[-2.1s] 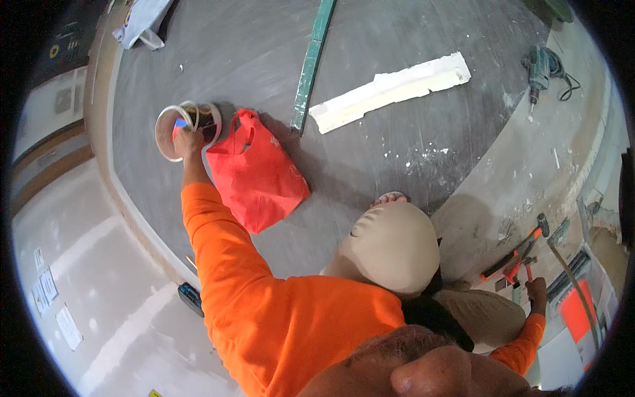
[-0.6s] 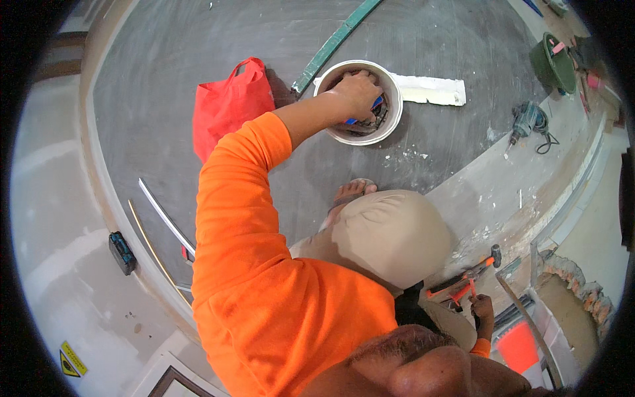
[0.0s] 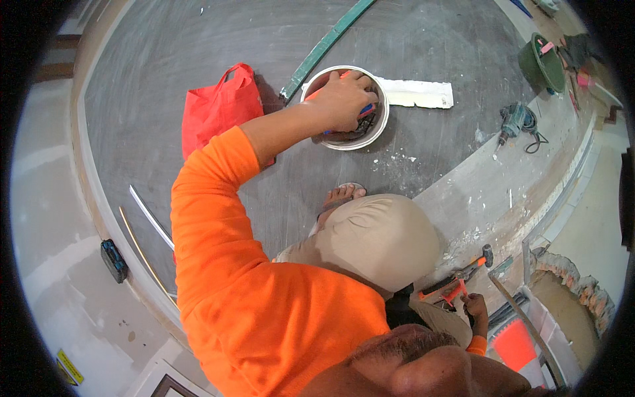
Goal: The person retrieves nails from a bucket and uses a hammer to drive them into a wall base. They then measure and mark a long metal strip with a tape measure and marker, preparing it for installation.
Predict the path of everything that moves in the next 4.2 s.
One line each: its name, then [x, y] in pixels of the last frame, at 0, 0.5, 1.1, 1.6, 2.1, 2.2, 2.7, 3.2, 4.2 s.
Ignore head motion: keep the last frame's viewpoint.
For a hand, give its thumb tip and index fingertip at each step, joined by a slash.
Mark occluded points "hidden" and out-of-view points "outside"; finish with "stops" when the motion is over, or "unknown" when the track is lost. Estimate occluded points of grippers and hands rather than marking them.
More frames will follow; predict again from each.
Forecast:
orange and blue cardboard box: [345, 100] [334, 102] [342, 103] [341, 106] [331, 97] [303, 105] [294, 187] [283, 163] [283, 163]
left hand: [353, 118]/[374, 100] [351, 109]/[362, 91] [351, 125]/[343, 82] [336, 122]/[346, 82] [329, 107]/[319, 47] [302, 105]/[280, 44] [295, 190]/[279, 152] [274, 116]/[262, 104] [334, 116]/[334, 112]

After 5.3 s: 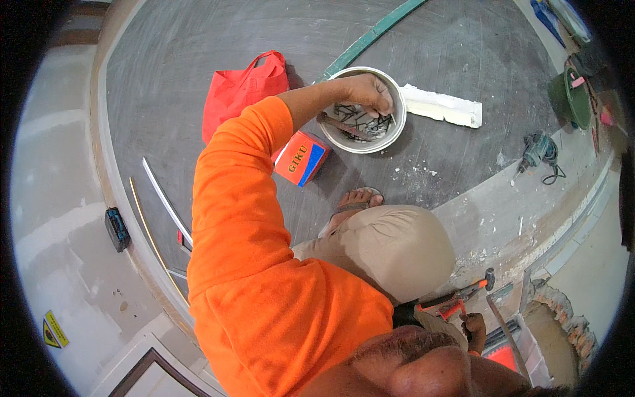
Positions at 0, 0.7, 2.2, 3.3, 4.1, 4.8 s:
white plastic bucket: [362, 111] [362, 111] [362, 111] [362, 111] [350, 107] [345, 106]
left hand: [389, 111]/[389, 111] [341, 119]/[357, 110] [358, 118]/[388, 108] [352, 125]/[346, 121] [348, 106]/[346, 104] [358, 93]/[351, 89]

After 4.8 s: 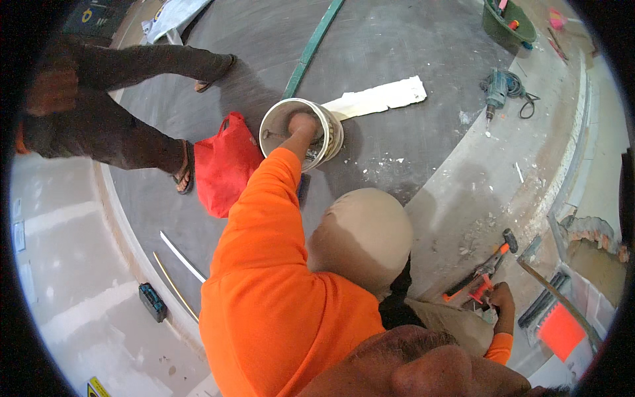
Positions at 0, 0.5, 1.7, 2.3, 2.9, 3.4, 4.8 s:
claw hammer with orange and black handle: [489, 285] [488, 281] hidden hidden [490, 283] [480, 284] [511, 326]
small metal nails: hidden hidden hidden [289, 117] [375, 118] [523, 213] [559, 226]
left hand: [313, 120]/[307, 119] [308, 121]/[299, 119] [313, 130]/[312, 128] [285, 122]/[294, 123] [375, 130]/[376, 127] [522, 222]/[519, 214] [559, 234]/[557, 229]
right hand: [485, 296]/[495, 298] [485, 293]/[493, 295] [490, 293]/[494, 296] [492, 288]/[498, 292] [488, 295]/[496, 292] [475, 294]/[473, 295] [500, 337]/[499, 338]

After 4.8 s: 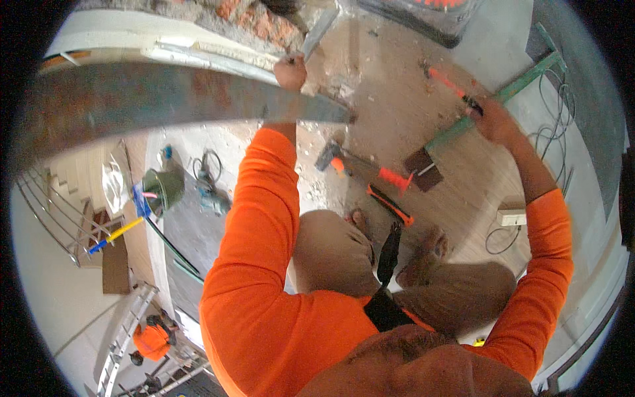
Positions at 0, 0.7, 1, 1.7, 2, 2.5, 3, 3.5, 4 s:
claw hammer with orange and black handle: [453, 88] [402, 95] [399, 91] [342, 18] [343, 16] [341, 16] [340, 23] [332, 25] [333, 26]
small metal nails: [292, 61] [311, 35] [311, 34] [310, 37] [309, 37] [312, 34] [315, 35] stops
left hand: [301, 55]/[298, 58] [317, 29]/[313, 31] [316, 28]/[311, 29] [316, 30]/[312, 31] [314, 31]/[310, 32] [318, 28]/[315, 30] [320, 29]/[314, 31] [324, 32]/[322, 32] [321, 32]/[319, 35]
right hand: [472, 111]/[477, 104] [410, 119]/[414, 115] [408, 116]/[412, 109] [356, 41]/[355, 26] [358, 39]/[355, 23] [356, 35]/[354, 21] [355, 49]/[353, 31] [353, 53]/[348, 30] [354, 49]/[347, 29]

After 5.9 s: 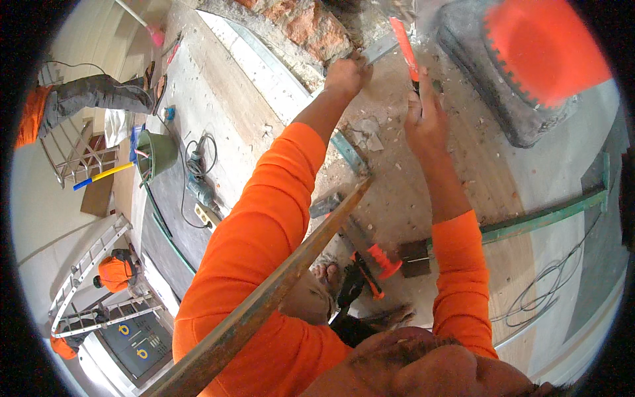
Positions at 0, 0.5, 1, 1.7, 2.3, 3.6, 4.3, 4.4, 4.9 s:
claw hammer with orange and black handle: [408, 55] [412, 68] [401, 73] [399, 73] [405, 55] [423, 53] [406, 73] [410, 58] [415, 65]
right hand: [409, 98]/[422, 67] [411, 108]/[422, 80] [411, 111]/[413, 83] [402, 108]/[405, 78] [410, 96]/[420, 61] [438, 95]/[434, 65] [423, 101]/[419, 70] [430, 99]/[426, 66] [424, 104]/[430, 68]

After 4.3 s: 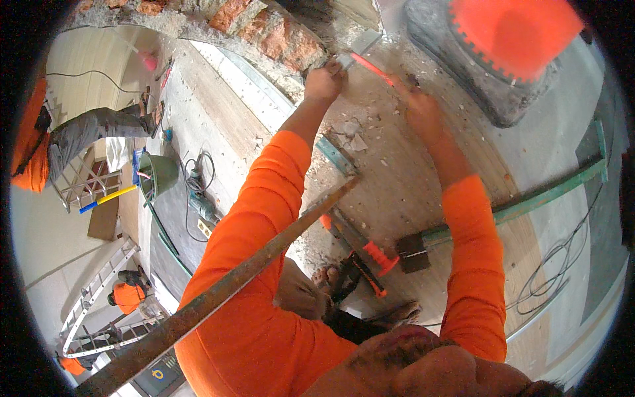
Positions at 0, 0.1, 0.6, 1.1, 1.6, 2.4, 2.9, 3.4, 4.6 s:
claw hammer with orange and black handle: [377, 71] [379, 57] [381, 62] [421, 118] [424, 142] [412, 140] [410, 132] [406, 132] [407, 124]
left hand: [344, 74]/[341, 66] [343, 75]/[339, 68] [344, 73]/[337, 66] [339, 75]/[338, 64] [309, 136]/[305, 124] [291, 195]/[285, 182] [296, 202]/[290, 193] [303, 210]/[298, 199] [296, 291]/[294, 284]
right hand: [397, 96]/[388, 66] [405, 93]/[395, 61] [397, 98]/[395, 62] [413, 146]/[420, 128] [429, 163]/[434, 156] [408, 164]/[412, 166] [412, 157]/[415, 162] [408, 156]/[413, 153] [401, 141]/[405, 155]

